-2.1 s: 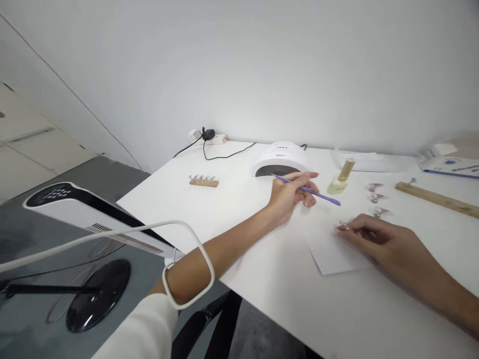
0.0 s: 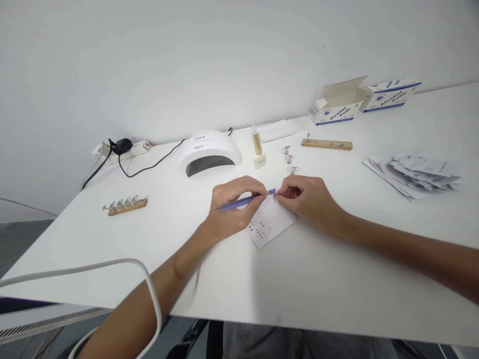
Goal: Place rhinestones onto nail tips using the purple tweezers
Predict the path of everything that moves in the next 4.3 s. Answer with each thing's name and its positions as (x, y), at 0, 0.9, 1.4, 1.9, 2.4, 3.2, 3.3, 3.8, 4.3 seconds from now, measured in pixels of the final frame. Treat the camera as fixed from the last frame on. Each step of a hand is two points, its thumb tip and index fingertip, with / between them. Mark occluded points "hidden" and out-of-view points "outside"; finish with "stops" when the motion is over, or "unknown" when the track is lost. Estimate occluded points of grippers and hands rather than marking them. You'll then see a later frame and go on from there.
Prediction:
purple tweezers: (244, 200) (242, 200) (223, 182) (228, 181) (229, 182) (250, 191) (250, 197) (247, 189) (241, 192)
nail tip on small metal stand: (276, 193) (276, 194) (274, 187) (278, 190) (298, 196) (302, 196) stops
left hand: (268, 198)/(273, 199) (268, 195)/(271, 196) (249, 176)/(249, 176) (246, 176)/(245, 177) (246, 177)/(245, 179) (269, 211)/(255, 198) (268, 216)/(253, 202) (261, 189)/(247, 200) (255, 193)/(251, 202)
right hand: (281, 195)/(286, 201) (280, 195)/(285, 202) (275, 189)/(277, 190) (279, 193)/(279, 191) (295, 201)/(297, 197) (317, 165)/(320, 184) (314, 170)/(318, 190) (293, 230)/(273, 224) (287, 230)/(277, 222)

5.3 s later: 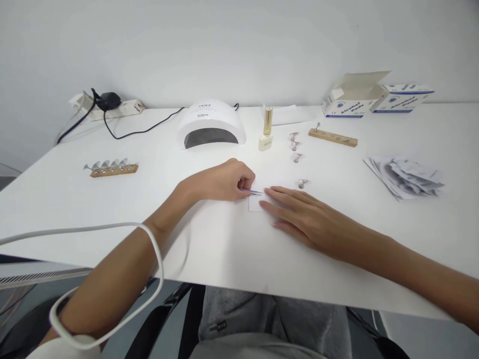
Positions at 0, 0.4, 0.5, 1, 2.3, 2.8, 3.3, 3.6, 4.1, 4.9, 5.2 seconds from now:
purple tweezers: (245, 190) (245, 191) (245, 191) (247, 191) (250, 190) (252, 193) (252, 188) (251, 184) (251, 184) (264, 181) (266, 178)
white rhinestone sheet: (265, 200) (265, 200) (264, 201) (264, 200) (265, 201) (264, 200) (265, 200) (266, 200) (275, 196) stops
left hand: (249, 194)/(240, 196) (251, 195)/(239, 196) (250, 195)/(240, 196) (249, 193)/(239, 195) (252, 193)/(243, 194) (255, 191)/(244, 195) (255, 188)/(248, 192) (255, 186)/(249, 190) (257, 184)/(249, 192) (278, 168)/(277, 185) (278, 176)/(275, 179)
right hand: (279, 223)/(261, 206) (279, 223)/(262, 206) (279, 222)/(262, 206) (278, 223)/(262, 205) (278, 224)/(262, 205) (278, 223)/(261, 204) (279, 223)/(262, 205) (280, 222)/(263, 205) (323, 166)/(314, 168) (297, 177)/(299, 180) (293, 181)/(296, 184)

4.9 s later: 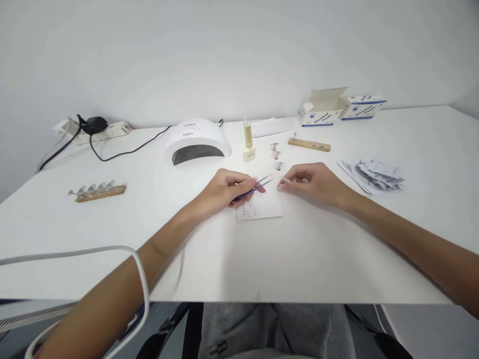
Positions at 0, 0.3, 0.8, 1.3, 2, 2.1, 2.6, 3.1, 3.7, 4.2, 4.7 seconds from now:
purple tweezers: (249, 191) (250, 189) (247, 196) (244, 196) (246, 197) (246, 197) (247, 199) (250, 200) (252, 203) (252, 204) (246, 177)
nail tip on small metal stand: (282, 182) (277, 186) (277, 187) (277, 187) (277, 190) (277, 190) (276, 191) (276, 191) (277, 192) (277, 191) (277, 187)
left hand: (259, 179)/(261, 194) (261, 186)/(259, 189) (266, 195)/(264, 197) (262, 194)/(262, 199) (265, 196)/(260, 201) (265, 196)/(260, 201) (264, 198)/(261, 202) (266, 203)/(261, 205) (271, 206)/(262, 208) (266, 208)/(260, 209) (258, 178)/(260, 180)

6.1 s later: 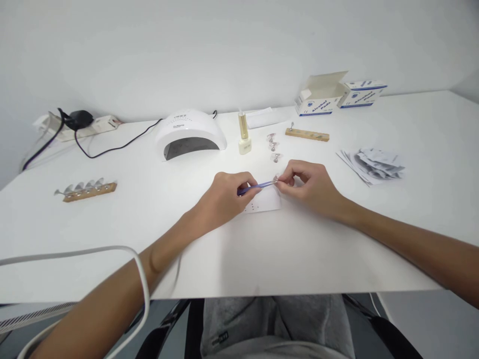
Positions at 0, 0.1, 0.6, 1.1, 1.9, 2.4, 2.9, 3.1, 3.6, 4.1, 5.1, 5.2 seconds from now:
purple tweezers: (247, 188) (247, 188) (246, 178) (250, 180) (251, 181) (250, 181) (250, 180) (250, 180) (250, 180) (250, 180) (251, 177) (251, 177)
left hand: (261, 189)/(255, 194) (261, 189)/(255, 194) (258, 179)/(259, 177) (253, 180)/(259, 177) (251, 181)/(255, 181) (252, 181)/(255, 183) (251, 180)/(255, 182) (251, 180)/(255, 182) stops

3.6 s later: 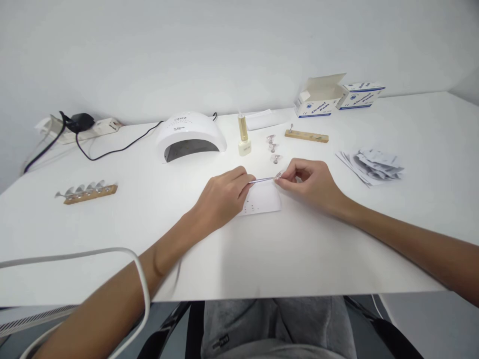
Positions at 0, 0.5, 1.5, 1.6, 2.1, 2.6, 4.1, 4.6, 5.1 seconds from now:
nail tip on small metal stand: (278, 176) (278, 177) (279, 176) (280, 174) (290, 175) stops
left hand: (251, 181)/(255, 183) (252, 181)/(255, 183) (251, 179)/(255, 180) (250, 178)/(255, 179) (255, 183)/(260, 185) stops

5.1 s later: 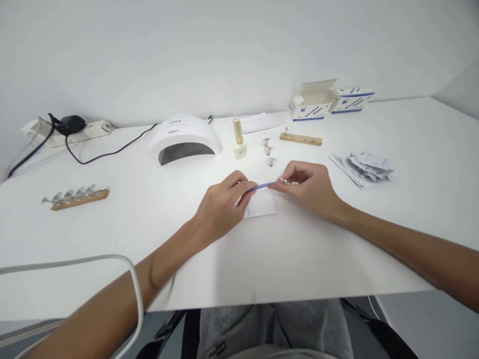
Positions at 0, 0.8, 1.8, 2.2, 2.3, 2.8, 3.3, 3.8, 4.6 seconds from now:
purple tweezers: (252, 188) (228, 165) (234, 173) (234, 174) (234, 174) (227, 169) (217, 162) (218, 162) (229, 162)
nail tip on small metal stand: (283, 181) (278, 186) (277, 191) (277, 191) (277, 190) (274, 190) (277, 187) (290, 174) (288, 172)
left hand: (251, 189)/(258, 188) (234, 159)/(236, 171) (257, 181)/(256, 181) (259, 182)/(257, 183) (258, 181)/(256, 183) (252, 174)/(248, 176) (236, 163)/(233, 166) (237, 164)/(234, 168) (234, 173)/(238, 168)
right hand: (271, 184)/(288, 187) (268, 193)/(279, 188) (267, 202)/(271, 202) (267, 201)/(273, 203) (267, 201)/(273, 203) (268, 200)/(270, 200) (270, 196)/(269, 193) (285, 180)/(285, 175) (257, 214)/(248, 197)

